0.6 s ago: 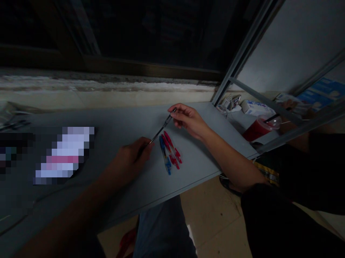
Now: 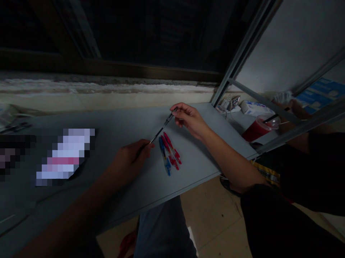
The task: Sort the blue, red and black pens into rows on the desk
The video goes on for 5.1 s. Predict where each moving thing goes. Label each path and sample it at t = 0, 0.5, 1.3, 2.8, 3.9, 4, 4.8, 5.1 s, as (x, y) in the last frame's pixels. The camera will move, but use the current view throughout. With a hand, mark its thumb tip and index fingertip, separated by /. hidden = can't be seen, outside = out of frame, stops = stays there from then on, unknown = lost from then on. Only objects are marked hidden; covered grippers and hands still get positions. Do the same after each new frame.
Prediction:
black pen: (161, 130) (159, 138) (158, 138) (162, 151) (156, 145) (158, 146) (153, 153) (158, 156)
left hand: (152, 146)/(152, 152) (154, 146)/(154, 148) (152, 146)/(153, 148) (167, 177)/(167, 174) (165, 168)/(166, 166) (165, 169)/(166, 165) (166, 175)/(165, 167) (164, 168)/(165, 164)
right hand: (171, 114)/(172, 112) (161, 128)/(171, 134) (161, 130)/(172, 138) (157, 139)/(171, 144) (166, 131)/(174, 138) (166, 136)/(175, 140) (168, 144)/(174, 144) (168, 143)/(171, 140)

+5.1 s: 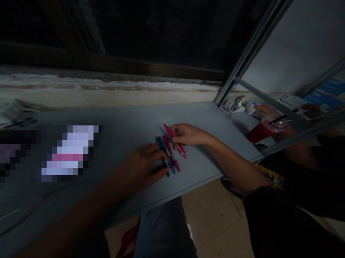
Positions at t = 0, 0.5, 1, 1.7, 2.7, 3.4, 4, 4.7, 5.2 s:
black pen: (162, 155) (160, 153) (158, 154) (158, 155) (154, 160) stops
blue pen: (167, 156) (164, 154) (161, 155) (161, 155) (158, 159) stops
red pen: (171, 153) (170, 157) (171, 157) (165, 154) (164, 158) stops
red pen: (175, 141) (174, 140) (178, 131) (176, 140) (167, 138) (162, 134) (162, 133) (167, 129) (166, 131)
left hand: (167, 167)/(168, 162) (168, 166)/(170, 158) (169, 171)/(174, 159) (172, 175)/(166, 159) (160, 150)/(160, 145) (150, 143)/(155, 142) (149, 140)/(153, 143) (154, 144)/(156, 144) (156, 146)/(156, 146)
right hand: (171, 141)/(174, 138) (168, 140)/(171, 139) (171, 126)/(177, 128) (175, 137)/(174, 135) (165, 124)/(183, 138) (166, 131)/(170, 130) (168, 131)/(170, 127) (170, 120)/(173, 117) (168, 126)/(169, 123)

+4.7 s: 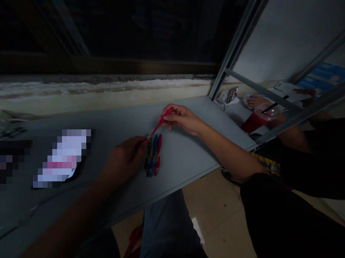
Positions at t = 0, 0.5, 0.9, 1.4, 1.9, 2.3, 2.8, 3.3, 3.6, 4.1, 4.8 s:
red pen: (157, 128) (155, 130) (153, 134) (150, 135) (151, 133) (154, 137) (161, 145) (161, 147) (163, 148) (163, 148) (169, 148)
left hand: (146, 144)/(150, 143) (149, 145)/(149, 146) (148, 143)/(149, 143) (145, 142)/(148, 144) (146, 142)/(149, 145) (147, 145)/(149, 143) (168, 171)/(166, 166) (171, 172)/(166, 168) (172, 173)/(166, 170) (174, 177)/(169, 168) (169, 165)/(161, 153)
right hand: (160, 118)/(164, 115) (159, 124)/(160, 121) (157, 124)/(162, 124) (158, 127)/(165, 128) (159, 128)/(166, 131) (159, 126)/(174, 134) (155, 130)/(166, 134) (155, 136)/(165, 140) (155, 138)/(165, 142) (155, 139)/(165, 142) (160, 137)/(170, 140)

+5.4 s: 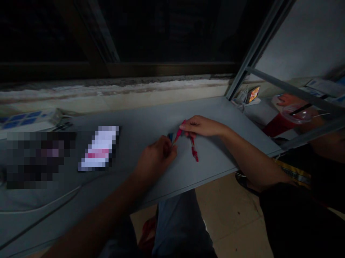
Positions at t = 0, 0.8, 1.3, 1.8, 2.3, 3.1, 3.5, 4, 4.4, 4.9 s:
red pen: (176, 139) (177, 131) (176, 131) (183, 135) (181, 125) (182, 124) (176, 129) (178, 129) (174, 128) (177, 133)
left hand: (175, 148)/(171, 149) (170, 140)/(173, 145) (171, 140)/(173, 142) (174, 143)/(178, 152) (169, 137)/(173, 149) (171, 141)/(173, 148) (169, 139)/(172, 145) (168, 137)/(170, 143) (167, 137)/(170, 143) (162, 139)/(161, 132)
right hand: (178, 127)/(189, 137) (180, 130)/(186, 130) (180, 124)/(182, 123) (189, 128)/(192, 125) (186, 120)/(185, 116) (187, 108)/(190, 108) (181, 121)/(184, 120) (179, 119)/(187, 126) (180, 122)/(183, 126) (178, 120)/(187, 131)

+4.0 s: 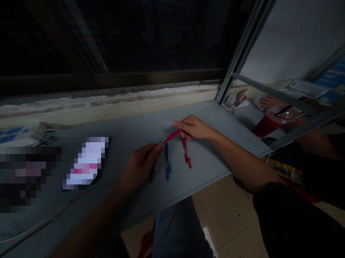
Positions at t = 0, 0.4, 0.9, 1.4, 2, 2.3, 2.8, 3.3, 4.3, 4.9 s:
blue pen: (167, 161) (167, 161) (167, 161) (167, 161) (167, 161) (167, 161) (167, 161) (167, 161) (160, 162) (163, 149)
red pen: (166, 140) (164, 139) (165, 143) (160, 142) (177, 140) (178, 147) (177, 147) (176, 150) (175, 156) (185, 157)
left hand: (159, 147)/(163, 152) (158, 146)/(162, 152) (153, 149)/(153, 142) (90, 138)/(78, 148) (177, 160)/(186, 149) (184, 169)/(188, 160) (155, 155)/(153, 134) (101, 132)/(89, 119) (159, 154)/(160, 149) (164, 156)/(165, 151)
right hand: (169, 128)/(178, 133) (170, 131)/(174, 133) (169, 129)/(179, 138) (168, 129)/(178, 137) (172, 120)/(179, 126) (168, 127)/(177, 133) (169, 126)/(178, 132) (167, 131)/(177, 135) (171, 147)/(178, 146) (170, 147)/(180, 148)

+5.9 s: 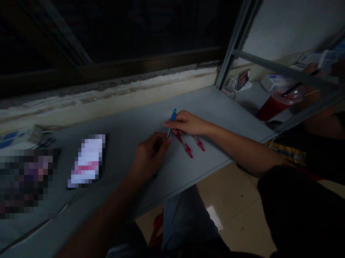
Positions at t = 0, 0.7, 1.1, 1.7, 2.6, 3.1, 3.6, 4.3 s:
blue pen: (170, 129) (171, 129) (168, 130) (165, 131) (159, 130) (161, 129) (162, 124) (162, 135)
left hand: (170, 140)/(168, 139) (164, 135)/(168, 148) (167, 141)/(164, 134) (157, 137)/(160, 142) (154, 138)/(157, 141) (154, 138)/(155, 142) (154, 139)/(154, 141) (157, 141)/(159, 142)
right hand: (159, 126)/(177, 135) (163, 123)/(181, 133) (166, 116)/(187, 124) (166, 119)/(177, 127) (166, 129)/(167, 123) (168, 125)/(168, 115) (168, 122)/(168, 112) (161, 129)/(173, 130)

